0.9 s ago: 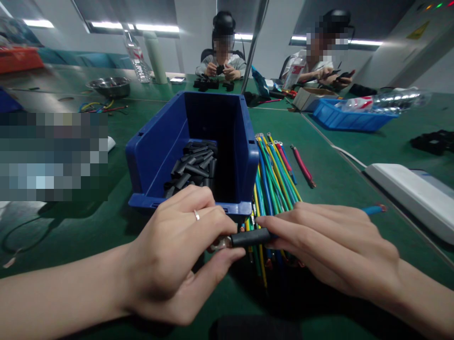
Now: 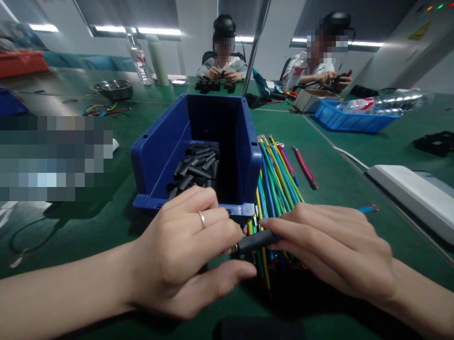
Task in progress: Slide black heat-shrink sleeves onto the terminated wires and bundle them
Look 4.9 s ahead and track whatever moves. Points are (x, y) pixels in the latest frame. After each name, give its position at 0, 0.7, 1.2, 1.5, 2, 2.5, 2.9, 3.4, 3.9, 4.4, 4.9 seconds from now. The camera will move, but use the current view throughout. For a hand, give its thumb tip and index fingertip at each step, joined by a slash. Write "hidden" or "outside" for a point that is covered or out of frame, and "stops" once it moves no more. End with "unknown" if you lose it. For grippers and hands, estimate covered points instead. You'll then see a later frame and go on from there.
blue wire with metal terminal: (302, 230) (305, 233) (335, 225) (330, 229) (318, 219) (294, 210) (308, 215) (302, 222) (300, 231) (316, 238) (310, 229)
black heat-shrink sleeve: (255, 242) (252, 246) (258, 235) (258, 247) (257, 247) (255, 231) (260, 226) (261, 231) (262, 242) (261, 251) (259, 236)
left hand: (247, 260)/(233, 258) (235, 254)/(223, 267) (225, 233)/(222, 259) (222, 237)/(216, 261) (229, 248)/(211, 280) (229, 234)/(213, 259) (227, 226)/(234, 234) (230, 241)/(232, 251) (228, 245)/(233, 264) (229, 247)/(237, 265) (232, 246)/(239, 268)
right hand: (278, 237)/(264, 227) (280, 244)/(262, 229) (288, 230)/(275, 218) (289, 236)/(280, 216) (297, 210)/(308, 224) (293, 181)/(308, 212) (292, 212)/(292, 212) (309, 217)/(296, 217) (302, 205)/(309, 229) (282, 257)/(276, 231) (275, 239)/(268, 223)

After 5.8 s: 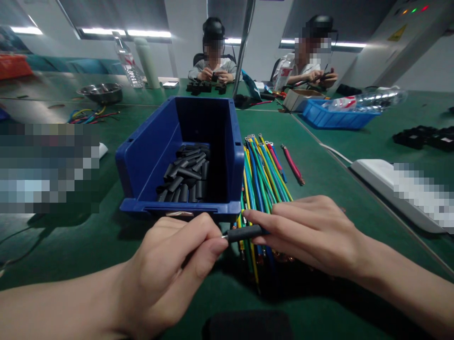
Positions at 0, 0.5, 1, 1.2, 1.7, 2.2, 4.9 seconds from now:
blue wire with metal terminal: (285, 225) hidden (324, 158) (325, 157) (324, 164) (328, 177) (341, 160)
black heat-shrink sleeve: (245, 233) (279, 185) (290, 136) (298, 136) (297, 143) (295, 144) (315, 142)
left hand: (221, 238)/(215, 270) (218, 231)/(222, 278) (226, 269)/(218, 268) (222, 221)/(216, 199) (224, 220)/(209, 210) (223, 219)/(210, 212) (222, 222)/(214, 212)
right hand: (261, 235)/(251, 221) (279, 194)/(281, 188) (307, 151)/(297, 136) (312, 156)/(299, 142) (316, 160)/(300, 152) (314, 160)/(296, 154) (335, 164)/(321, 155)

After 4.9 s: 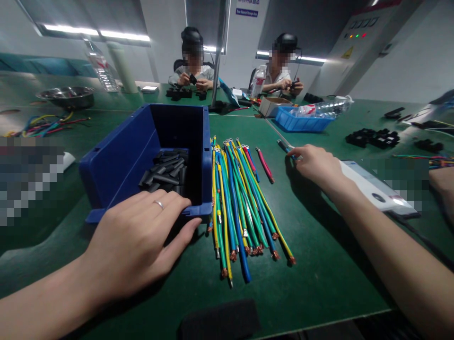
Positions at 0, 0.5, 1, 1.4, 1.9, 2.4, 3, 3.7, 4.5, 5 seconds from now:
short red wire with metal terminal: (265, 165) (265, 165) (265, 165) (265, 165) (265, 161) (264, 160) (265, 158) (269, 155) (266, 153) (260, 148)
left hand: (195, 223)/(188, 215) (195, 223)/(189, 214) (195, 222)/(186, 215) (195, 222)/(183, 218) (194, 224)/(185, 214) (195, 225)/(184, 219) (195, 224)/(182, 219) (193, 223)/(182, 205) (196, 225)/(176, 210) (190, 208)/(190, 202)
right hand: (300, 163)/(289, 156) (302, 163)/(291, 155) (299, 161)/(288, 155) (285, 152)/(276, 148) (262, 167)/(256, 158) (269, 166)/(263, 156) (275, 160)/(266, 158) (273, 158)/(268, 158) (266, 156)/(265, 158) (260, 153)/(260, 158)

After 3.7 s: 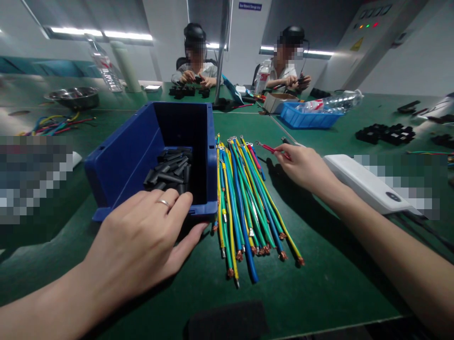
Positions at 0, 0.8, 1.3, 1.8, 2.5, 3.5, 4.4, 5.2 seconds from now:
short red wire with metal terminal: (275, 152) (272, 151) (266, 145) (266, 151) (261, 180) (250, 196) (240, 205) (235, 208)
black heat-shrink sleeve: hidden hidden (177, 206) (183, 201) (189, 207) (191, 207) (195, 209) (196, 209)
left hand: (199, 222)/(188, 203) (201, 224)/(182, 208) (195, 207)/(195, 201) (190, 205)/(198, 203) (198, 211)/(200, 198) (201, 216)/(203, 206) (199, 217)/(207, 207) (199, 216)/(207, 207)
right hand: (279, 155)/(274, 155) (272, 154)/(270, 156) (266, 150)/(266, 156) (268, 155)/(272, 168) (262, 183)/(272, 193) (250, 203)/(258, 207) (241, 210)/(249, 211) (235, 212)/(246, 215)

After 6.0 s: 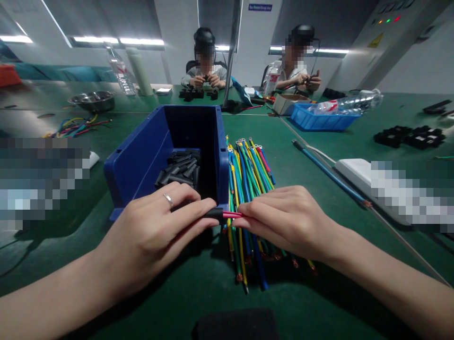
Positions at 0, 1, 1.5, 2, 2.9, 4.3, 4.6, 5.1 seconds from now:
short red wire with metal terminal: (237, 215) (241, 203) (244, 212) (244, 216) (246, 227) (245, 230) (248, 224) (251, 221)
black heat-shrink sleeve: (212, 214) (224, 208) (226, 213) (229, 216) (230, 230) (229, 233) (231, 226) (232, 223)
left hand: (206, 221)/(216, 208) (199, 216)/(213, 211) (201, 219)/(214, 213) (205, 220)/(216, 220) (204, 230)/(214, 233) (205, 231)/(212, 238) (203, 227)/(213, 231) (201, 224)/(212, 229)
right hand: (236, 223)/(247, 225) (245, 203)/(246, 203) (242, 216)/(239, 210) (245, 215)/(246, 223) (236, 241)/(248, 240) (235, 237)/(251, 242) (239, 237)/(251, 234) (239, 225)/(240, 223)

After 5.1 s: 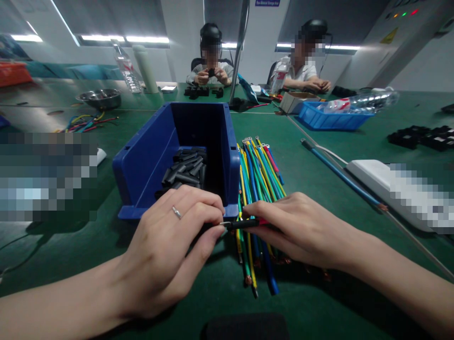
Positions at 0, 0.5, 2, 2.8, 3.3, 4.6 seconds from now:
black heat-shrink sleeve: (243, 224) (245, 229) (242, 226) (242, 221) (244, 219) (245, 233)
left hand: (211, 224)/(222, 229) (219, 234)/(223, 233) (216, 231)/(225, 233) (213, 227)/(229, 224) (219, 224)/(227, 221) (217, 234)/(223, 231)
right hand: (249, 226)/(249, 223) (262, 215)/(248, 213) (257, 228)/(249, 222) (255, 223)/(246, 216) (255, 220)/(245, 217) (256, 232)/(245, 229)

